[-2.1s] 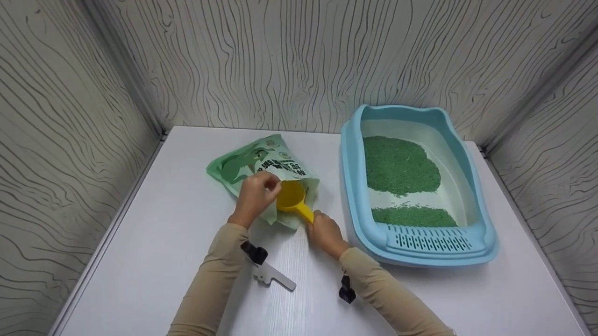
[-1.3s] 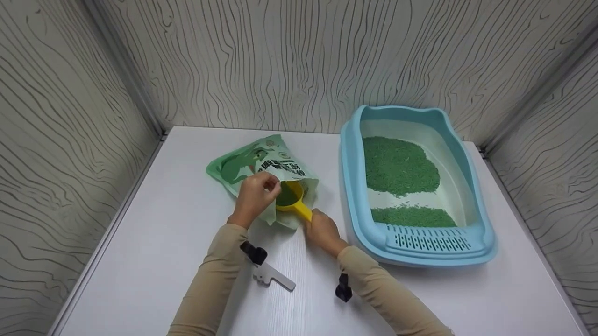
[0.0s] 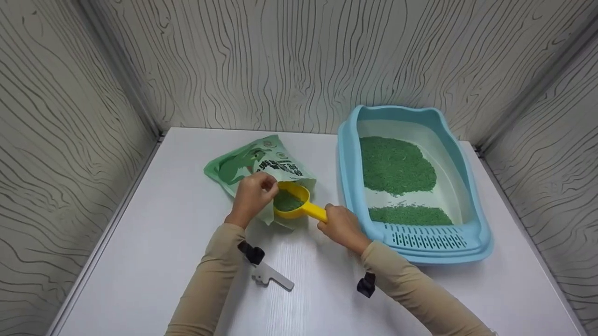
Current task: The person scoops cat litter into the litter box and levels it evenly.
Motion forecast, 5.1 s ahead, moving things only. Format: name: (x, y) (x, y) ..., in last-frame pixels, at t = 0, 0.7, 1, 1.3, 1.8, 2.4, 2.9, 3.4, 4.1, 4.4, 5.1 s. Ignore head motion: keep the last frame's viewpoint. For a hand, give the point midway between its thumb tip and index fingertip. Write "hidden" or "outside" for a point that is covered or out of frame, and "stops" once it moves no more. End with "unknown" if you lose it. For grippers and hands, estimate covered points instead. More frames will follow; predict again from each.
yellow plastic scoop: (294, 202) (301, 207) (306, 207) (312, 206) (322, 205) (335, 200) (353, 190) (367, 184) (392, 176) (405, 177) (409, 186)
right hand: (328, 229) (347, 234) (355, 235) (366, 233) (380, 231) (398, 227) (414, 219) (430, 214) (453, 211) (463, 212) (464, 216)

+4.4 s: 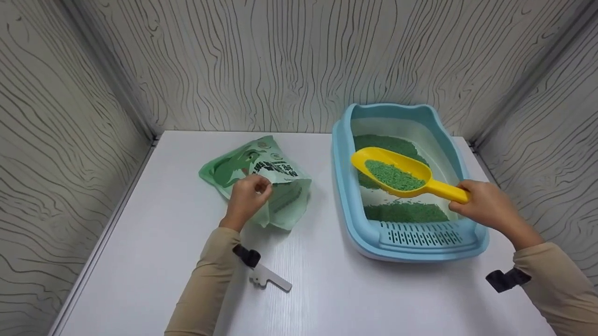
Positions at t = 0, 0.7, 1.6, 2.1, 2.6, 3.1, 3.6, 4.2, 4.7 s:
yellow plastic scoop: (399, 175) (404, 183) (394, 190) (397, 194) (398, 188) (399, 184) (404, 183) (408, 180) (412, 170)
right hand: (457, 208) (458, 212) (439, 207) (447, 207) (446, 201) (449, 197) (455, 195) (465, 197) (472, 193)

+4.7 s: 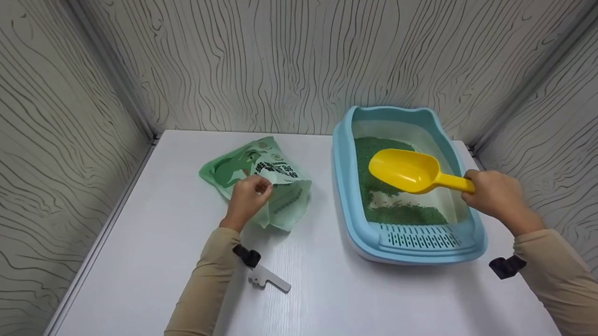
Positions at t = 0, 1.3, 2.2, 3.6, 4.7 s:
yellow plastic scoop: (412, 173) (375, 162) (341, 184) (314, 209) (299, 214)
right hand: (471, 196) (437, 187) (403, 202) (365, 223) (341, 230)

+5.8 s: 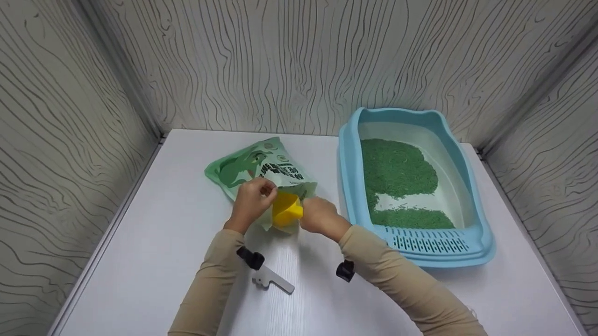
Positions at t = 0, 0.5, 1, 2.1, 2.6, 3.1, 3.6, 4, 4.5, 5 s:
yellow plastic scoop: (288, 210) (282, 204) (280, 201) (282, 206) (282, 206) (282, 205) (285, 205) (289, 207) (294, 208) (299, 212)
right hand: (312, 227) (300, 224) (296, 223) (307, 238) (307, 237) (306, 234) (313, 236) (319, 239) (330, 240) (341, 245)

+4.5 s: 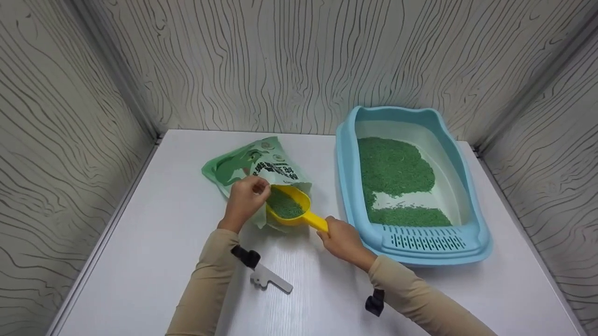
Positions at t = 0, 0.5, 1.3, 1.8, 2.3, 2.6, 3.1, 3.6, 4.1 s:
yellow plastic scoop: (292, 207) (297, 211) (306, 214) (314, 212) (322, 208) (331, 201) (352, 191) (371, 183) (390, 180)
right hand: (328, 239) (339, 244) (360, 242) (370, 239) (380, 236) (392, 229) (412, 222) (433, 216) (451, 215)

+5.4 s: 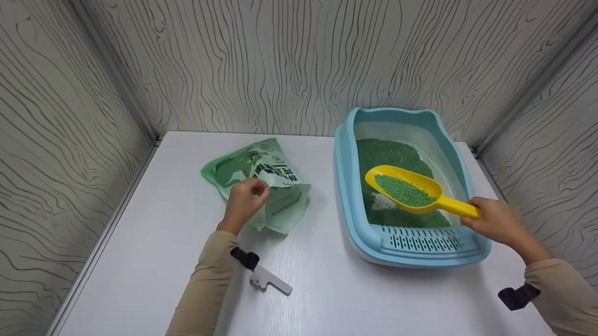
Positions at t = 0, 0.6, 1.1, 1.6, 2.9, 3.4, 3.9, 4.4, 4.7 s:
yellow plastic scoop: (412, 192) (418, 197) (418, 203) (418, 204) (422, 198) (423, 195) (423, 195) (419, 194) (414, 188)
right hand: (470, 222) (477, 225) (474, 226) (475, 223) (481, 215) (483, 213) (484, 214) (481, 214) (471, 212)

